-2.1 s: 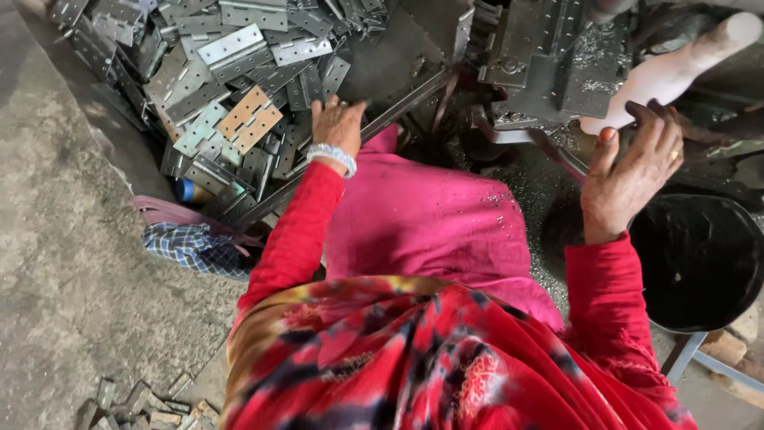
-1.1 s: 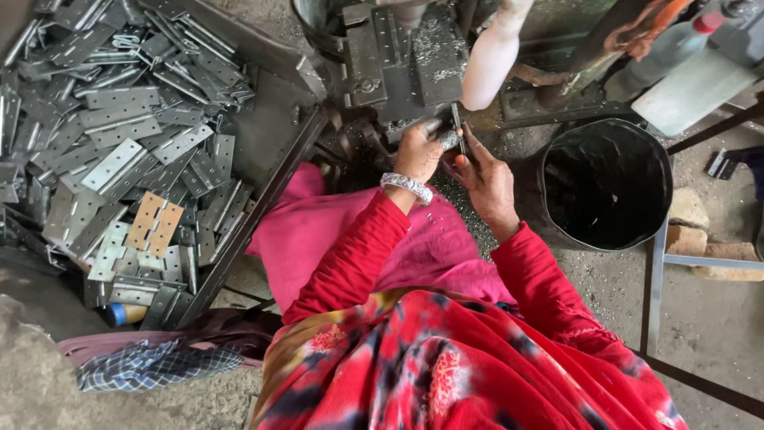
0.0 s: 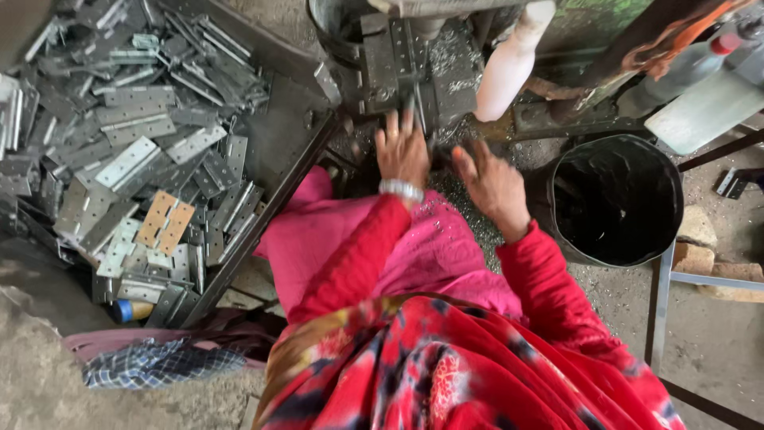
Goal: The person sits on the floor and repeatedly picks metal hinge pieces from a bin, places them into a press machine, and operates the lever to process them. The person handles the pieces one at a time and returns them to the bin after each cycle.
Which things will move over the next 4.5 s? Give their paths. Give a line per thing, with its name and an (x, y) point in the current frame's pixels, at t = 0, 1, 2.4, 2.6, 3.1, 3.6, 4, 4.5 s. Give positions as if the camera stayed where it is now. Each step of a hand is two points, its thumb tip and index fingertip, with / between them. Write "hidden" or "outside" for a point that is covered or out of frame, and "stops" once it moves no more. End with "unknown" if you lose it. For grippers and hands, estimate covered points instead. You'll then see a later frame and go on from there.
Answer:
bent metal press lever: (444, 155) (443, 147) (441, 159) (447, 152) (454, 166) (467, 175) (450, 162) (449, 177)
dark steel hinge: (413, 102) (407, 60) (401, 54) (404, 55) (411, 81) (412, 62) (406, 62) (412, 75)
left hand: (422, 137)/(412, 118) (428, 100)/(412, 88) (444, 104)/(408, 83) (446, 96)/(406, 70) (423, 147)/(411, 115) (439, 112)/(432, 100) (421, 123)/(408, 111) (423, 119)/(414, 109)
right hand: (458, 154)/(477, 143) (466, 169)/(481, 184) (466, 172)/(473, 182) (471, 172)/(473, 163) (477, 144)/(485, 145) (498, 139)/(486, 144) (485, 130)/(481, 141) (469, 196)/(478, 213)

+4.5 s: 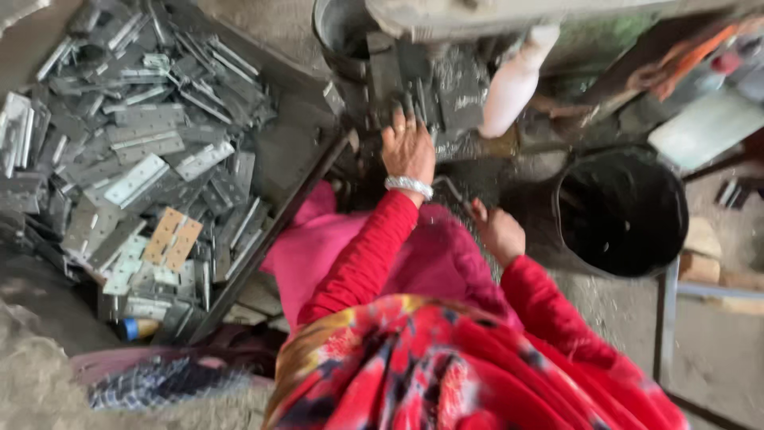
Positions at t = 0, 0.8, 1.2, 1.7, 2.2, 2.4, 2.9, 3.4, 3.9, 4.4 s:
bent metal press lever: (450, 185) (445, 176) (440, 166) (455, 177) (439, 163) (443, 162) (445, 161) (446, 159) (447, 174) (446, 174)
dark steel hinge: (413, 86) (412, 72) (402, 63) (398, 56) (398, 56) (398, 56) (398, 56) (400, 40) hidden hidden
grey steel hinge: (243, 171) (243, 171) (243, 171) (243, 171) (220, 153) (212, 147) (412, 108) (402, 83) stops
left hand: (423, 128)/(414, 118) (420, 111)/(408, 105) (433, 108)/(406, 89) (403, 178)/(394, 162) (236, 154)/(223, 150) (241, 155)/(241, 151) (409, 101)/(405, 72) (433, 132)/(415, 110) (426, 118)/(415, 104) (418, 113)/(414, 94)
right hand: (470, 203)/(478, 220) (470, 189)/(484, 199) (465, 194)/(473, 193) (470, 175)/(482, 171) (460, 135)/(477, 136) (463, 137)/(474, 133) (465, 145)/(482, 148) (463, 151)/(485, 155) (469, 182)/(484, 191) (470, 185)/(483, 197)

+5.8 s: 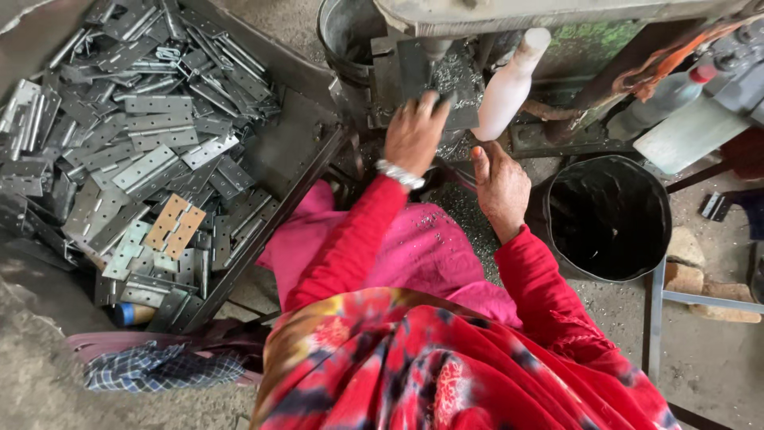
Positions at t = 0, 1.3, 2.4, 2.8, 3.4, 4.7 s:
left hand: (430, 126)/(438, 110) (430, 126)/(418, 114) (418, 106)/(412, 96) (421, 122)/(409, 102) (418, 115)/(409, 104) (401, 146)/(400, 119)
right hand: (475, 147)/(482, 144) (468, 190)/(483, 198) (468, 192)/(478, 189) (465, 189)/(480, 202) (459, 192)/(474, 203) (466, 182)/(477, 184)

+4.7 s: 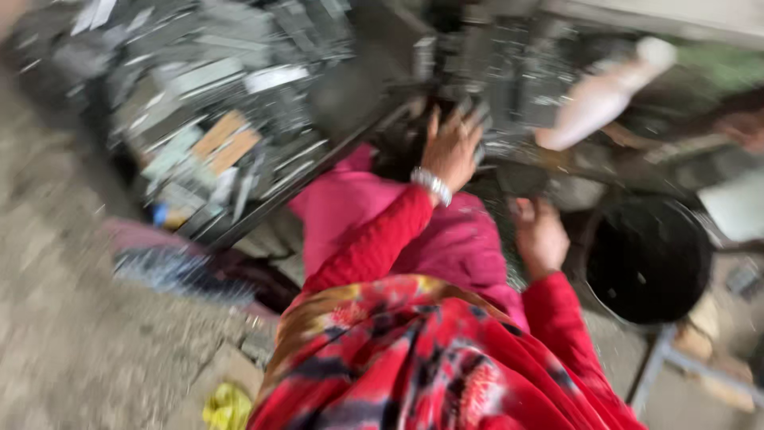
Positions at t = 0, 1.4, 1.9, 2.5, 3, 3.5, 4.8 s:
shiny steel hinge: (276, 79) (493, 108) (505, 88) (501, 80) (498, 87) (509, 66) (508, 74)
left hand: (470, 144)/(478, 116) (492, 144)/(489, 123) (499, 130)/(492, 113) (495, 119)/(491, 104) (490, 123)/(489, 104) (504, 114)/(501, 89) (503, 122)/(492, 99)
right hand: (521, 199)/(529, 204) (528, 171)/(544, 181) (509, 212)/(518, 229) (509, 208)/(522, 226) (509, 212)/(517, 228) (513, 212)/(524, 225) (521, 199)/(534, 212)

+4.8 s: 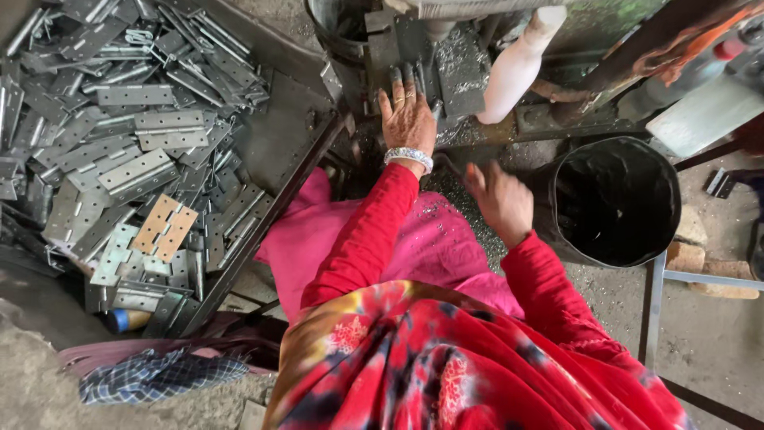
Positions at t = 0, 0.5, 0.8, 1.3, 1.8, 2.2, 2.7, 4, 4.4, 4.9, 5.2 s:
shiny steel hinge: (414, 57) (409, 68) (414, 63) (412, 63) (405, 50) (397, 51) (397, 34) (406, 35) hidden hidden hidden
light grey steel hinge: (171, 129) (171, 129) (171, 129) (171, 129) (171, 129) (171, 129) (171, 129) (410, 84) (410, 69) (411, 56) (406, 60)
left hand: (428, 104)/(411, 83) (421, 111)/(415, 98) (420, 114)/(414, 99) (415, 102)/(414, 90) (428, 96)/(407, 75) (436, 109)/(405, 83) (215, 148)/(171, 132) (433, 122)/(410, 95) (424, 104)/(407, 89) (422, 98)/(409, 83) (428, 114)/(410, 94)
right hand: (469, 174)/(486, 181) (465, 183)/(477, 187) (463, 185)/(477, 196) (466, 186)/(479, 202) (463, 177)/(477, 188) (460, 193)/(475, 208) (459, 139)/(477, 139) (467, 153)/(484, 158) (461, 185)/(480, 204) (462, 172)/(480, 193) (465, 173)/(481, 195)

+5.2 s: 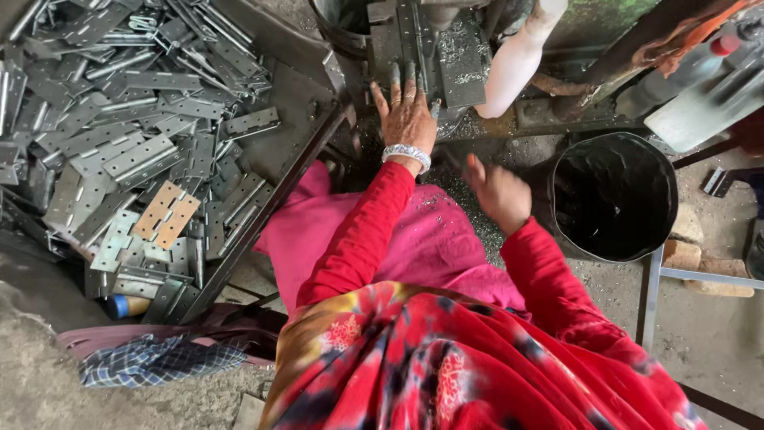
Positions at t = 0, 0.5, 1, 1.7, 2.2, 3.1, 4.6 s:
light grey steel hinge: (414, 50) (419, 53) (418, 38) (428, 43) (426, 55) (423, 49) (414, 44)
left hand: (435, 106)/(417, 86) (440, 92)/(413, 68) (452, 81)/(417, 54) (432, 97)/(438, 82) (427, 124)/(418, 112) (436, 97)/(422, 90) (419, 91)/(413, 86)
right hand: (469, 167)/(485, 190) (468, 182)/(476, 194) (470, 180)/(487, 203) (489, 130)/(486, 144) (483, 133)/(487, 146) (475, 170)/(488, 191) (469, 177)/(488, 194)

